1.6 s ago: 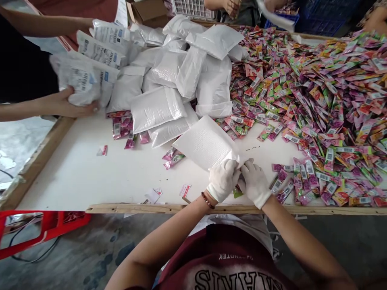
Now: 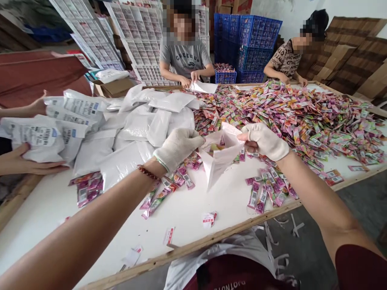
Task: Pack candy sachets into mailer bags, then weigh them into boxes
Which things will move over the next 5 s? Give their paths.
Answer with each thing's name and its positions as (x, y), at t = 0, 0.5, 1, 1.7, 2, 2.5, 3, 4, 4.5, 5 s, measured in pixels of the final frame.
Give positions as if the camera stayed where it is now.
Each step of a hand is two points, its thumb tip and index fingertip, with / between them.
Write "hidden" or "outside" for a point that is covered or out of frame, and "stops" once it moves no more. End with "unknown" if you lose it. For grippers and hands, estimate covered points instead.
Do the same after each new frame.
white bubble mailer bag: (220, 157) (221, 209) (206, 213) (200, 225) (199, 228) (201, 222) (201, 211) (178, 87) stops
left hand: (203, 142)/(199, 146) (225, 237)/(213, 237) (217, 267)/(208, 283) (183, 269)/(182, 286) (170, 269)/(165, 244) (179, 285)/(194, 271) (183, 251)/(170, 265) unknown
right hand: (234, 139)/(249, 140) (258, 265)/(262, 279) unknown

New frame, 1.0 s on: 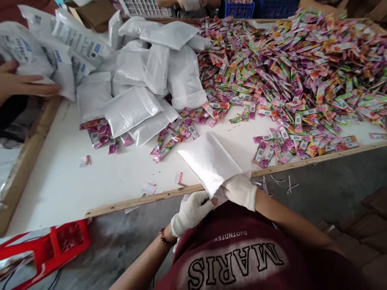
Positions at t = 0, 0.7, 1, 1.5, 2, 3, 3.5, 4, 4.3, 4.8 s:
white bubble mailer bag: (210, 162) (204, 171) (202, 172) (205, 170) (204, 163) (175, 14) (175, 14) (175, 14) (175, 14) hidden
left hand: (219, 201)/(210, 211) (189, 200)/(188, 210) (178, 199)/(172, 181) (186, 210)/(198, 202) (188, 189)/(178, 197) unknown

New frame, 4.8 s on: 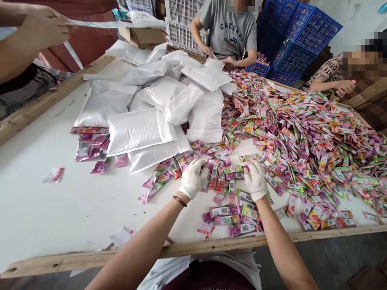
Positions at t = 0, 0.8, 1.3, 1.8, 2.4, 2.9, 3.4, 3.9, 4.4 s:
bunch of pink and purple candy sachets: hidden hidden hidden hidden hidden hidden (212, 185) (217, 173) (217, 162)
left hand: (207, 165)/(207, 168) (208, 173)/(205, 174) (203, 169)/(200, 171) (213, 176)/(209, 174) (225, 180)/(223, 177) (216, 176)/(222, 172) (204, 189)/(213, 180) (211, 172)/(217, 171) (216, 163)/(217, 160)
right hand: (245, 169)/(244, 161) (241, 173)/(239, 165) (250, 168)/(246, 166) (247, 176)/(248, 172) (244, 193)/(237, 187) (252, 177)/(249, 168) (249, 183)/(245, 180) (240, 188)/(234, 182) (264, 178)/(260, 170)

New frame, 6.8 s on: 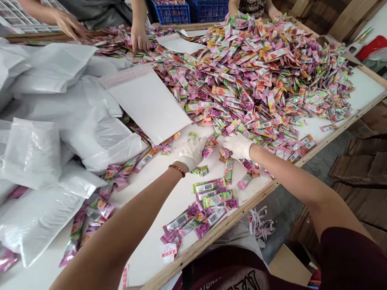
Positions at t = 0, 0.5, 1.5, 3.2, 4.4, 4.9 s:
bunch of pink and purple candy sachets: (209, 147) (204, 154) (196, 187) hidden (192, 216) (176, 219)
white bubble mailer bag: (146, 102) (146, 102) (146, 102) (147, 102) (135, 215) (115, 218)
left hand: (201, 152)/(206, 141) (215, 162)/(216, 156) (203, 186)/(201, 189) (164, 136)/(167, 135) (166, 228)/(173, 217) (162, 211)/(171, 210)
right hand: (232, 156)/(225, 151) (256, 156)/(259, 153) (247, 160)/(245, 152) unknown

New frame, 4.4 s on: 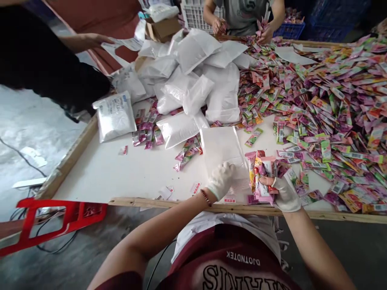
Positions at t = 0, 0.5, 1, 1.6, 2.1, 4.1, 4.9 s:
bunch of pink and purple candy sachets: (261, 176) (239, 174) (242, 171) (238, 164) hidden (246, 136) (271, 151)
white bubble mailer bag: (223, 153) (214, 148) (215, 137) (216, 139) (212, 138) (220, 160) (275, 153)
left hand: (228, 177)/(233, 174) (232, 164)/(235, 168) (232, 163)/(236, 164) (231, 166)/(232, 169) (233, 164)/(233, 160) (222, 138)/(221, 144) (252, 128)/(249, 135)
right hand: (258, 180)/(259, 174) (243, 184)/(241, 174) (240, 181)/(236, 170) (235, 168)/(239, 161) (228, 168)/(231, 161) (276, 135)/(282, 148) (303, 169)/(312, 186)

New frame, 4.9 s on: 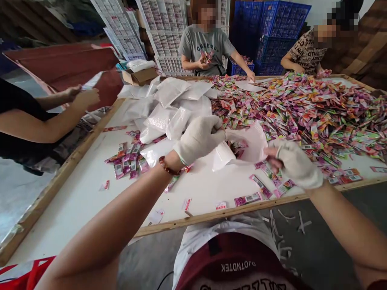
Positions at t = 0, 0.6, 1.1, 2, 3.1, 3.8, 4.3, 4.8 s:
white bubble mailer bag: (239, 147) (235, 210) (228, 204) (252, 206) (247, 199) (245, 192) (245, 188) (185, 60)
left hand: (221, 135)/(220, 140) (225, 226)/(220, 238) (211, 234)/(205, 247) (230, 225)/(227, 237) (218, 216)/(219, 220) (226, 221)/(229, 223) (234, 197)/(232, 193) (214, 112)/(205, 82)
right hand: (259, 154)/(268, 164) (222, 188)/(218, 173) (246, 211)/(249, 206) (328, 269)/(322, 259) (357, 270)/(361, 277) (270, 218)/(265, 219) (260, 206)/(263, 193) (246, 179)/(243, 174)

